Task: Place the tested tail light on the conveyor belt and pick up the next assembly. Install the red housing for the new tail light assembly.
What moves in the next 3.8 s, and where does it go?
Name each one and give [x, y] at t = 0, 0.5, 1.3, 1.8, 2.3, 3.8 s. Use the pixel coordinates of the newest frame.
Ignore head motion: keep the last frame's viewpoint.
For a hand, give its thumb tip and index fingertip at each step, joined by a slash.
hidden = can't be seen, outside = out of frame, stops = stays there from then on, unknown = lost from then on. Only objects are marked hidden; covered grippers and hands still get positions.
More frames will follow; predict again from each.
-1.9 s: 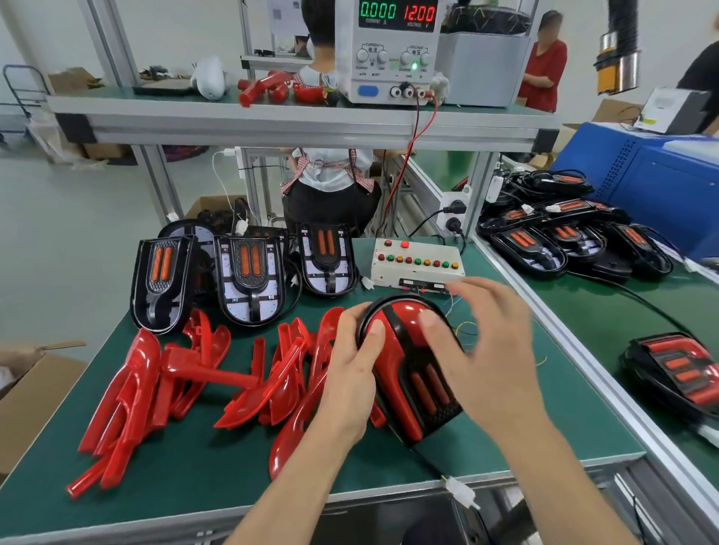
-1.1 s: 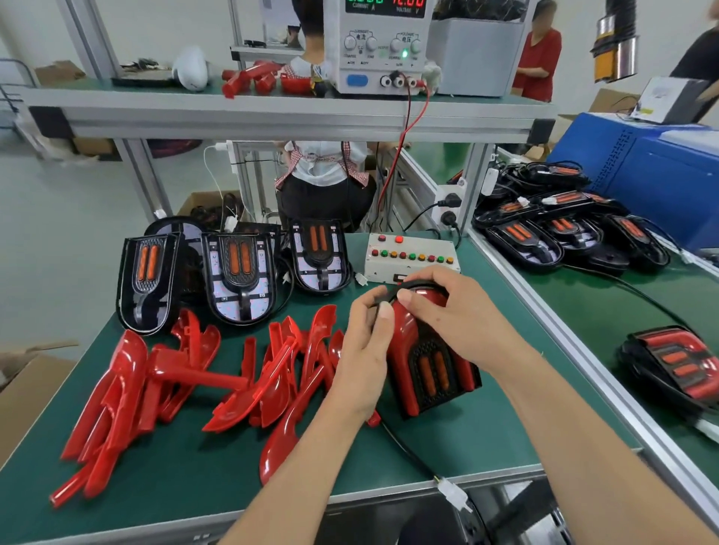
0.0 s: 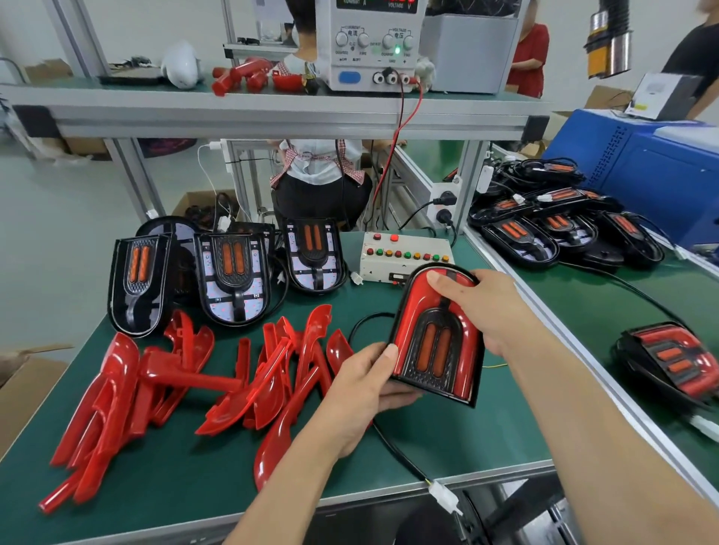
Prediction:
tail light with red lenses and black cable: [438, 337] [433, 336] [486, 392] [469, 411] [474, 410] [463, 410]
colored test wires with white connector: [474, 326] [474, 326] [474, 326] [474, 326] [474, 326] [514, 322]
left hand: [392, 346]/[412, 352] [406, 357]/[411, 352] [416, 472]/[434, 462] [395, 483]/[400, 481] [456, 324]/[443, 337] [511, 331]/[513, 329]
right hand: [427, 272]/[439, 278] [422, 271]/[434, 274] [500, 381]/[492, 381] [478, 388]/[471, 399] [465, 342]/[462, 317] [526, 340]/[515, 345]

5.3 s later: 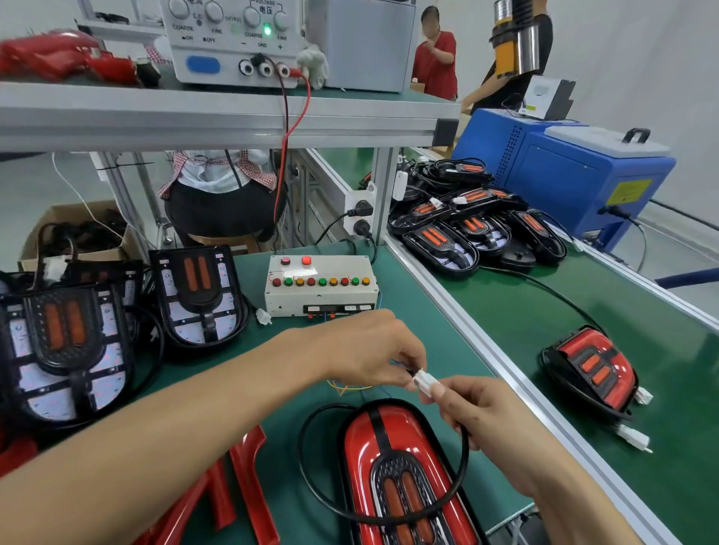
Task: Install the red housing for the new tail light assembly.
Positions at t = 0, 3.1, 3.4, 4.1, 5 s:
tail light with red lenses and black cable: [401, 481] hidden hidden [381, 461] [380, 443]
colored test wires with white connector: [407, 370] hidden hidden [364, 356] [364, 356]

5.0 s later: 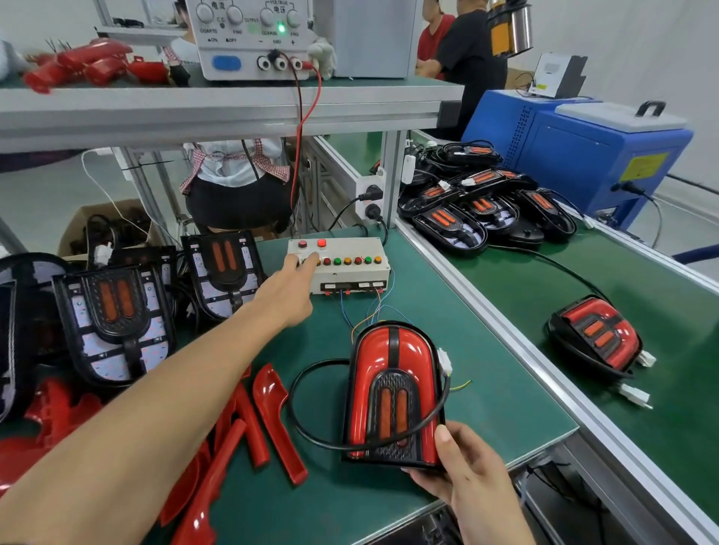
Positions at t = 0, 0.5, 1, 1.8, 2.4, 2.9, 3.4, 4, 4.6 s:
tail light with red lenses and black cable: [393, 397] [394, 398] [393, 395] [396, 397] [397, 396] [397, 396] [398, 396] [394, 401] [395, 412]
colored test wires with white connector: [371, 316] [371, 316] [371, 316] [371, 316] [371, 316] [371, 316] [371, 316] [401, 330] [436, 346]
left hand: [294, 297]/[311, 251] [287, 295]/[312, 255] [300, 290]/[316, 257] [297, 292]/[317, 258] [352, 288]/[366, 252] [350, 286]/[370, 255] [356, 287]/[364, 259] [399, 298]/[407, 300] [439, 363]/[449, 358]

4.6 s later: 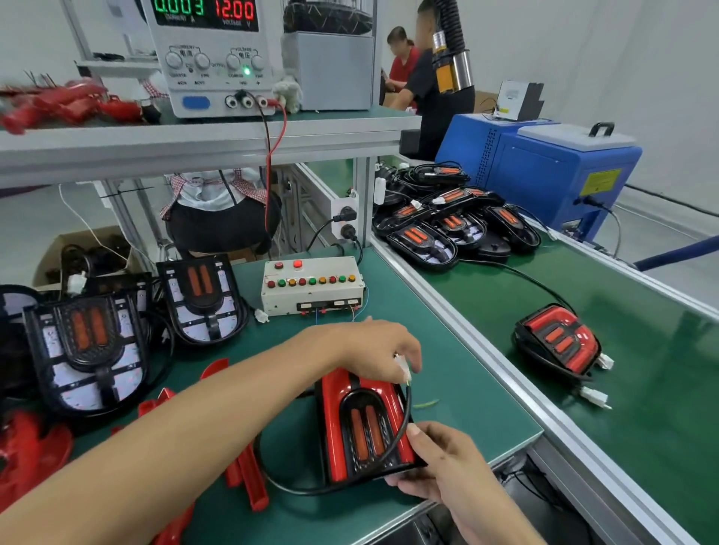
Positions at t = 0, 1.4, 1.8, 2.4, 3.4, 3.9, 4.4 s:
tail light with red lenses and black cable: [366, 425] [358, 423] [357, 424] [357, 424] [364, 433] [454, 405] [691, 380]
colored test wires with white connector: [395, 357] [383, 341] [384, 346] [353, 348] stops
left hand: [407, 375]/[418, 370] [393, 345]/[399, 335] [382, 340]/[383, 339] [356, 316]/[349, 313] [330, 460]/[317, 412] [315, 466]/[334, 450] [432, 429]/[446, 435]
right hand: [405, 429]/[395, 444] [389, 344]/[406, 355] [387, 350]/[407, 368] [416, 383]/[436, 402] [381, 412]/[380, 410] [471, 406]/[460, 387] [696, 392]/[693, 393]

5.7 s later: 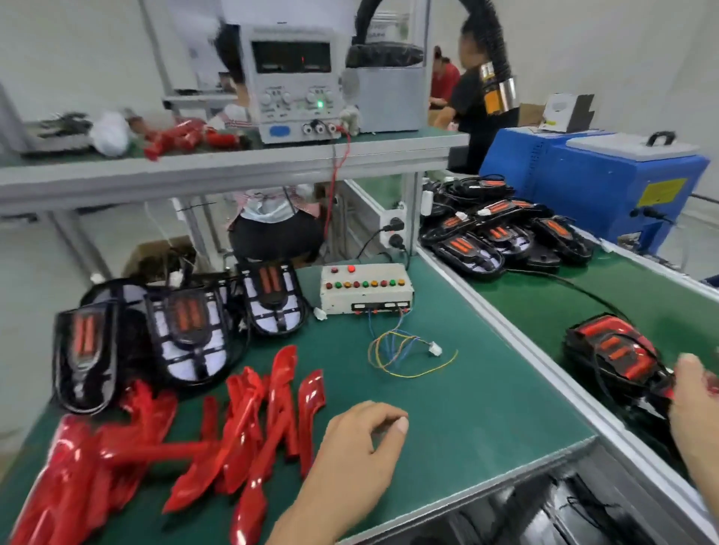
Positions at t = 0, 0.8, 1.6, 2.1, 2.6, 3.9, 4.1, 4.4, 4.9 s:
tail light with red lenses and black cable: [665, 402] hidden hidden hidden hidden [651, 433] stops
black tail light assembly with exposed LED board: [189, 335] [189, 335] [180, 329] [145, 255] [151, 288] [340, 320] [360, 345] [379, 378] [375, 418]
left hand: [404, 422]/[412, 427] [136, 385]/[143, 388] [143, 339]/[140, 349] [100, 264]/[107, 291] [132, 323]/[154, 318] [287, 294]/[285, 324] [318, 322]/[315, 351] [355, 345]/[337, 370] [365, 375]/[352, 395]
right hand: [678, 352]/[687, 366] [307, 432]/[309, 433] [294, 404]/[298, 421] [224, 317]/[240, 294] [246, 285]/[219, 292] [375, 302]/[364, 326] [393, 317]/[361, 353] [427, 352]/[397, 379] [408, 373]/[411, 410]

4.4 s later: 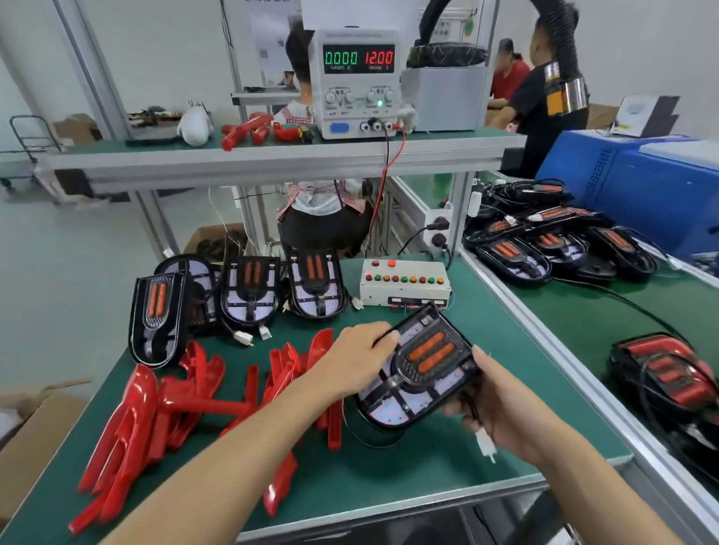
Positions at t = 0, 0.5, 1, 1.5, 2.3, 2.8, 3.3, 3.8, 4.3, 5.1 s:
black tail light assembly with exposed LED board: [416, 366] [408, 405] [404, 410] stops
curved red housing piece: [335, 425] [335, 425] [335, 425] [339, 400] [352, 315] [398, 364] [395, 375] stops
left hand: [396, 332]/[377, 353] [403, 363]/[389, 379] [321, 338]/[324, 349] [350, 358]/[337, 350] [348, 290]/[345, 284] [375, 378]/[365, 356] [357, 397]/[369, 369] [361, 391]/[371, 362] [371, 389]/[379, 365] [363, 395]/[372, 366]
right hand: [465, 346]/[433, 369] [444, 366]/[444, 402] [446, 375]/[443, 391] [447, 379]/[436, 391] [446, 379]/[438, 395] [446, 378]/[432, 385] [446, 379]/[434, 363] [447, 368]/[431, 368] [446, 370]/[432, 371] [447, 367]/[432, 376]

